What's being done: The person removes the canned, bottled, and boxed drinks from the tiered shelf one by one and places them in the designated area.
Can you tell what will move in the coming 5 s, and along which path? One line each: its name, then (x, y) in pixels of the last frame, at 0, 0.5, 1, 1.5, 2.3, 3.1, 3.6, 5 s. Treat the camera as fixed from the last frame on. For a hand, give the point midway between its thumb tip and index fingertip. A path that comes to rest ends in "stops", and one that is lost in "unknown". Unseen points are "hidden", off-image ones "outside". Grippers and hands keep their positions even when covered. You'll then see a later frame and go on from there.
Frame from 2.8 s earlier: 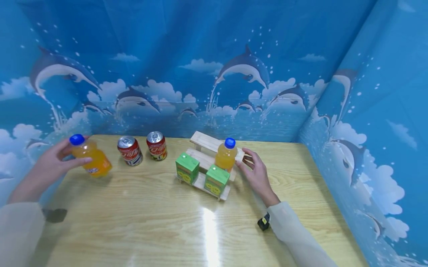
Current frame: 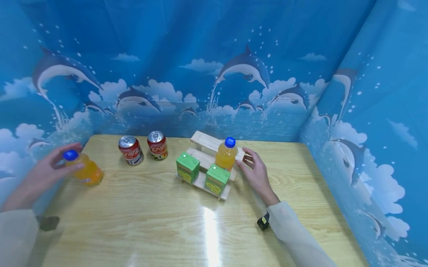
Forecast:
left hand: (80, 152) (79, 142) (89, 138) (121, 137) (161, 137) (182, 138) (197, 140) (229, 145)

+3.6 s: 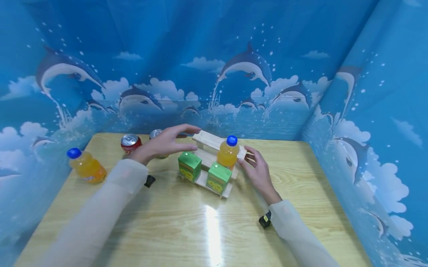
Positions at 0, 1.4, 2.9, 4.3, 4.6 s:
orange soda bottle with blue cap: (229, 153) (229, 153) (229, 152) (217, 137) (208, 134)
left hand: (199, 139) (231, 144) (235, 150) (222, 130) (211, 126)

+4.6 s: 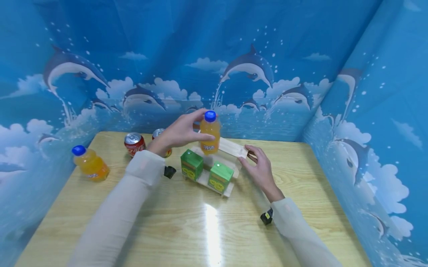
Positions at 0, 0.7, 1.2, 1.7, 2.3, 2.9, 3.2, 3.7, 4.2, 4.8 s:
orange soda bottle with blue cap: (210, 133) (188, 127) (174, 127) (163, 133) (147, 140) (136, 149) (131, 153) (126, 158) (123, 162) (121, 163)
left hand: (214, 125) (191, 119) (178, 118) (166, 123) (150, 131) (141, 138) (134, 142) (129, 147) (125, 152) (124, 155)

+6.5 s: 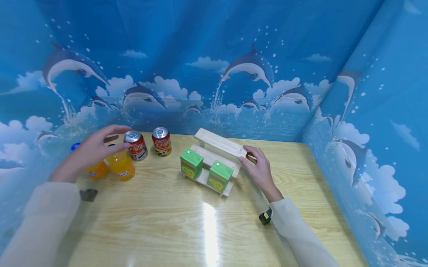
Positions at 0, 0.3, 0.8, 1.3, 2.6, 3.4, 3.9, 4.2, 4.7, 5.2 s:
green drink carton: (191, 165) (191, 165) (191, 165) (191, 165) (192, 165) (190, 164) (183, 160) (177, 158) (166, 154) (159, 156)
left hand: (132, 135) (139, 134) (157, 139) (174, 146) (198, 161) (196, 160) (189, 155) (183, 152) (171, 147) (164, 146)

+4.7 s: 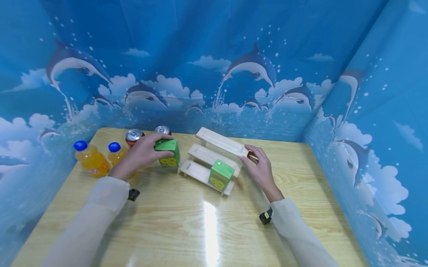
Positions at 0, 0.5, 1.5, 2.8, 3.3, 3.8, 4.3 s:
green drink carton: (168, 153) (161, 154) (157, 158) stops
left hand: (173, 145) (166, 145) (160, 149) (165, 144) (175, 144) (193, 154) (206, 162)

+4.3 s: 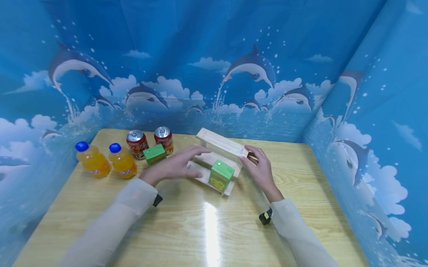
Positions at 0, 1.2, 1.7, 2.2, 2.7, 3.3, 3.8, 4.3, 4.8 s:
green drink carton: (221, 176) (222, 176) (218, 176) (206, 169) (190, 165) (173, 166) (163, 170) (152, 175) (138, 179)
left hand: (206, 162) (227, 173) (225, 172) (212, 165) (194, 160) (178, 160) (167, 164) (155, 169) (142, 171)

